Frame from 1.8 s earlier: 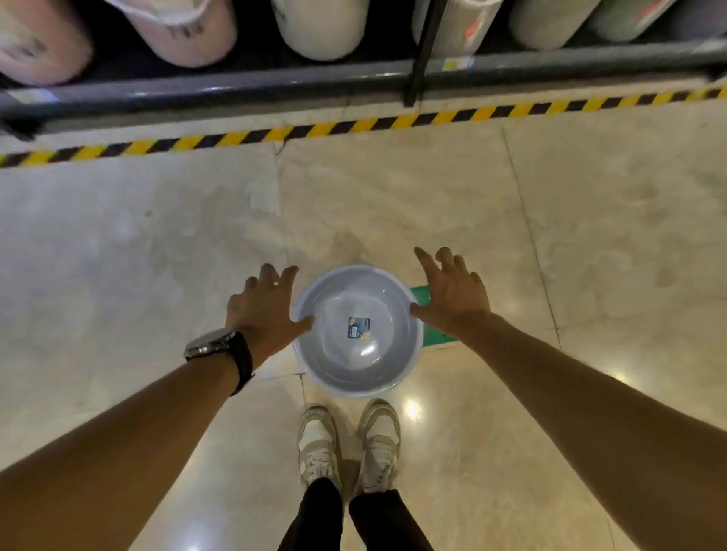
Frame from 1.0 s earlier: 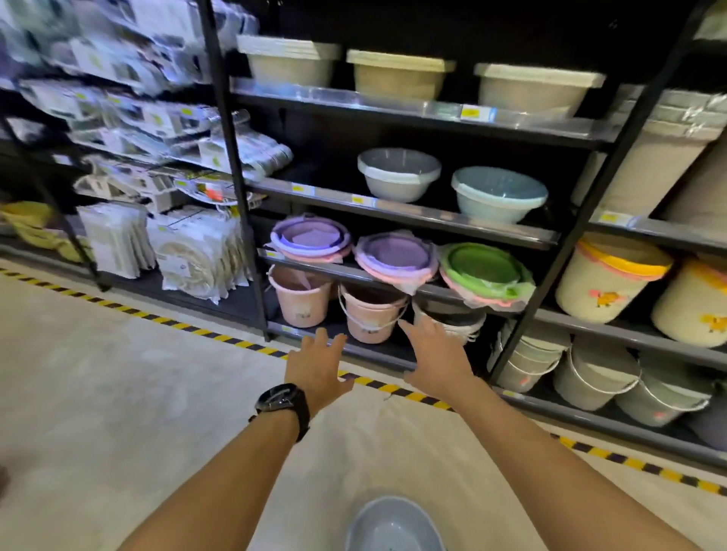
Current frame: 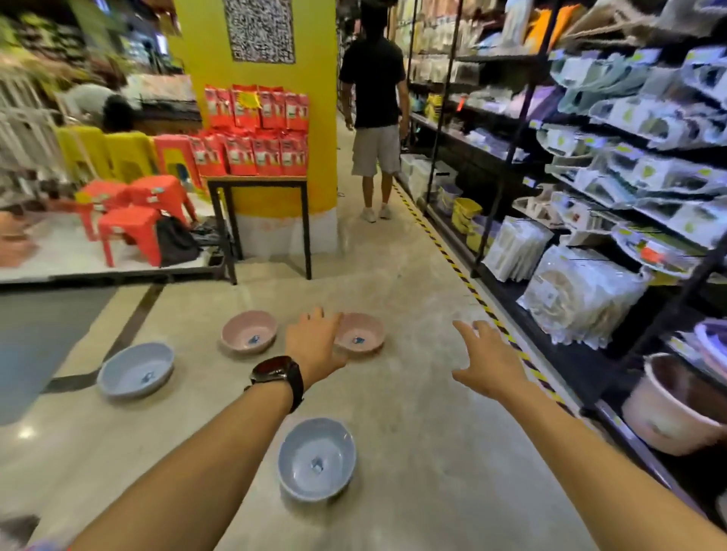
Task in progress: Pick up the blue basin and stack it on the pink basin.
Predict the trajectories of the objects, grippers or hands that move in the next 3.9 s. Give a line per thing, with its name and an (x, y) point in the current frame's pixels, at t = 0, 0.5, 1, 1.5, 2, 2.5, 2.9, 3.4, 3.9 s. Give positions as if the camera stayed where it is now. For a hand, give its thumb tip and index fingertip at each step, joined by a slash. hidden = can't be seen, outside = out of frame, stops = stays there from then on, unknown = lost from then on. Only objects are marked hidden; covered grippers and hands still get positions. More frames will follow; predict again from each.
blue plastic basin: (317, 459) (317, 459) (317, 459) (317, 459) (312, 450) (317, 442) (332, 387) (355, 332) (422, 296)
left hand: (350, 354)/(340, 312) (272, 341)/(263, 307) (254, 337)/(249, 311) (274, 422)/(264, 418) (275, 459)/(266, 456) (279, 444)/(275, 440) (293, 383)/(292, 379) (307, 319)/(309, 317) (374, 253)/(383, 250)
right hand: (452, 368)/(455, 318) (377, 336)/(374, 304) (344, 323)/(337, 300) (353, 400)/(358, 395) (346, 430)/(349, 427) (354, 424)/(351, 424) (374, 377)/(370, 376) (407, 324)/(403, 322) (499, 312)/(498, 306)

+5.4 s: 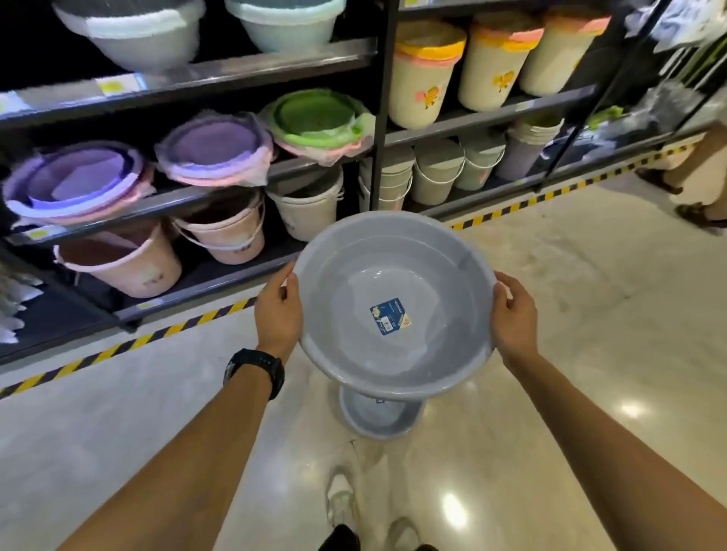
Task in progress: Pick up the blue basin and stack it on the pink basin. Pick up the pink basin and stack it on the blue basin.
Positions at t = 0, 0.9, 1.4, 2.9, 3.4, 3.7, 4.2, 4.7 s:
blue plastic basin: (394, 304) (383, 383) (382, 391) (383, 365) hidden hidden hidden hidden
left hand: (292, 272)/(297, 259) (338, 369)/(338, 363) (343, 381)/(340, 375) (302, 317)/(284, 284) (185, 323)/(135, 277) outside unknown
right hand: (499, 285)/(489, 273) (431, 380)/(430, 373) (424, 387)/(426, 381) (355, 307)/(353, 263) (271, 286)/(243, 227) (114, 379)/(70, 321) outside unknown

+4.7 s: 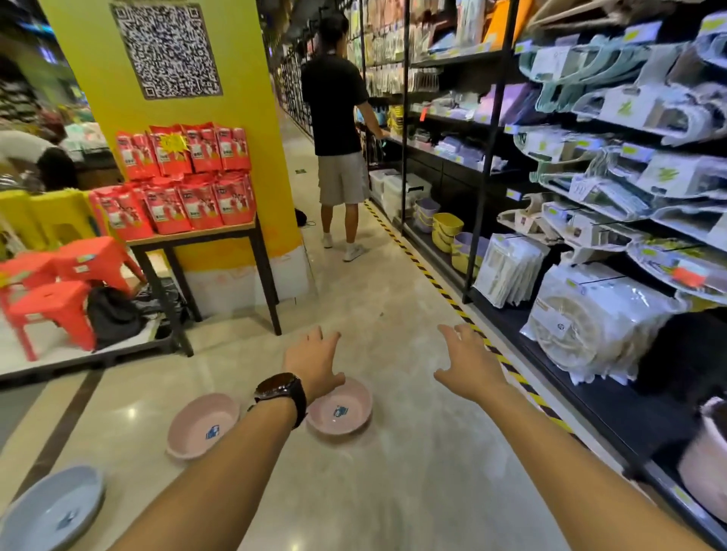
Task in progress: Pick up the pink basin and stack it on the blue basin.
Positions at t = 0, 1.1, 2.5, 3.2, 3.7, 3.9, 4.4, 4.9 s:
pink plastic basin: (340, 407) (340, 407) (339, 397) (351, 304) (389, 246) (429, 245) (574, 378) outside
left hand: (347, 373)/(337, 333) (302, 298)/(295, 280) (309, 402)/(308, 403) (314, 303)/(311, 303) (349, 231)/(352, 228) (390, 218)/(396, 215) (525, 292)/(544, 303) outside
right hand: (436, 367)/(441, 323) (355, 287)/(353, 268) (373, 390)/(372, 396) (390, 299)/(390, 298) (442, 247)/(443, 242) (489, 257)/(492, 249) (706, 495)/outside unknown

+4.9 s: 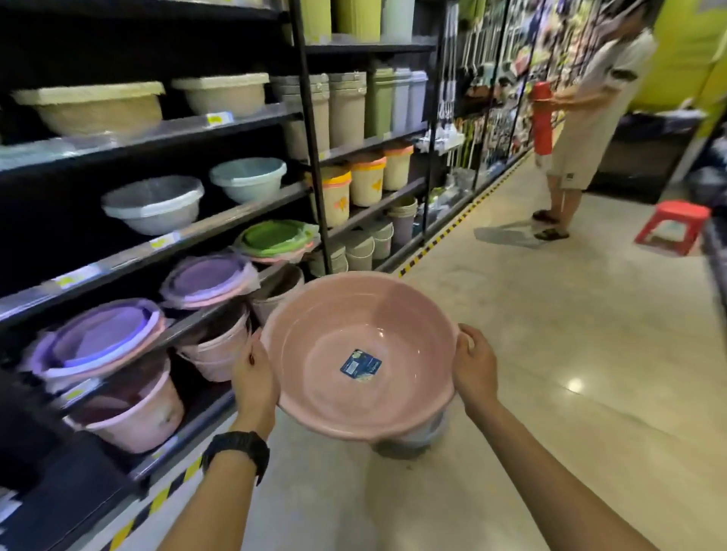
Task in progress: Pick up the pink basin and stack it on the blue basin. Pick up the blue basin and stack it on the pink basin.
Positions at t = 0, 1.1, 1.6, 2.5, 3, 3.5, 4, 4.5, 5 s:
pink plastic basin: (360, 356) (419, 295) (415, 379) (412, 408) (411, 416) (411, 416) hidden hidden hidden
left hand: (257, 342)/(270, 328) (368, 273)/(370, 267) (379, 357)/(380, 354) (379, 395)/(376, 387) (394, 386)/(389, 373) (451, 307)/(456, 286) (541, 291)/(567, 264) outside unknown
right hand: (464, 337)/(450, 328) (476, 286)/(474, 282) (455, 381)/(457, 380) (445, 410)/(450, 411) (442, 395)/(454, 386) (481, 316)/(496, 296) (593, 347)/(650, 327) outside unknown

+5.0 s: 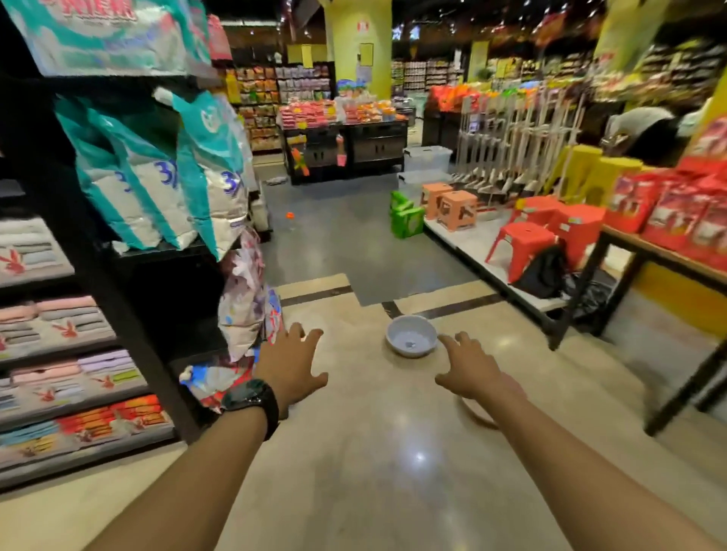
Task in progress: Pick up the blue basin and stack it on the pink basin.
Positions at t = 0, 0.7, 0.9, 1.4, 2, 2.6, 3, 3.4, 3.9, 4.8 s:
blue plastic basin: (411, 336) (411, 336) (411, 336) (411, 336) (411, 336) (411, 336) (413, 333) (415, 333) (440, 275) (517, 196)
left hand: (329, 369)/(320, 326) (362, 291)/(363, 262) (378, 279)/(380, 253) (389, 243)/(389, 224) (392, 225)/(390, 217) (394, 297)/(391, 294) (391, 326)/(387, 324) (392, 319)/(395, 318) (415, 256)/(418, 255) (497, 162)/(504, 162)
right hand: (436, 377)/(440, 336) (432, 302)/(447, 275) (450, 296)/(466, 271) (436, 255)/(446, 239) (434, 239)/(441, 229) (423, 303)/(431, 299) (431, 333)/(437, 331) (441, 331)/(442, 332) (471, 274)/(471, 272) (539, 198)/(549, 196)

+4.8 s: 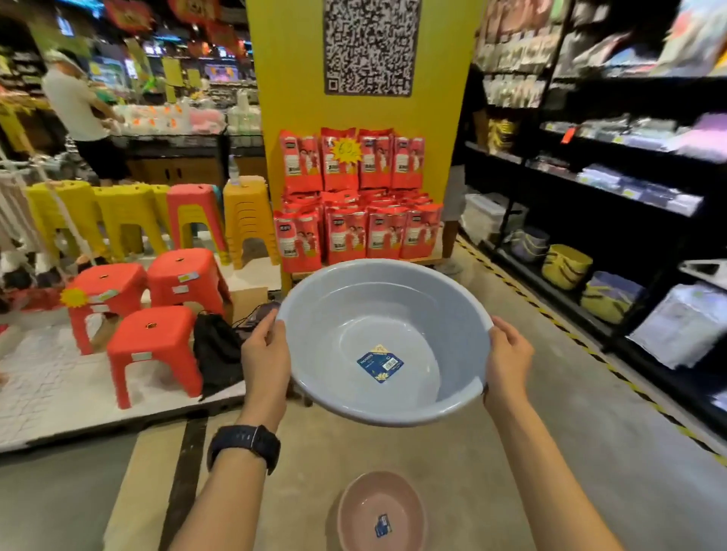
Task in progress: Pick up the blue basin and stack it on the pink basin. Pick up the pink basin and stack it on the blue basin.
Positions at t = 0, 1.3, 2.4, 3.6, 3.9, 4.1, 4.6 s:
left hand: (284, 311)/(281, 299) outside unknown

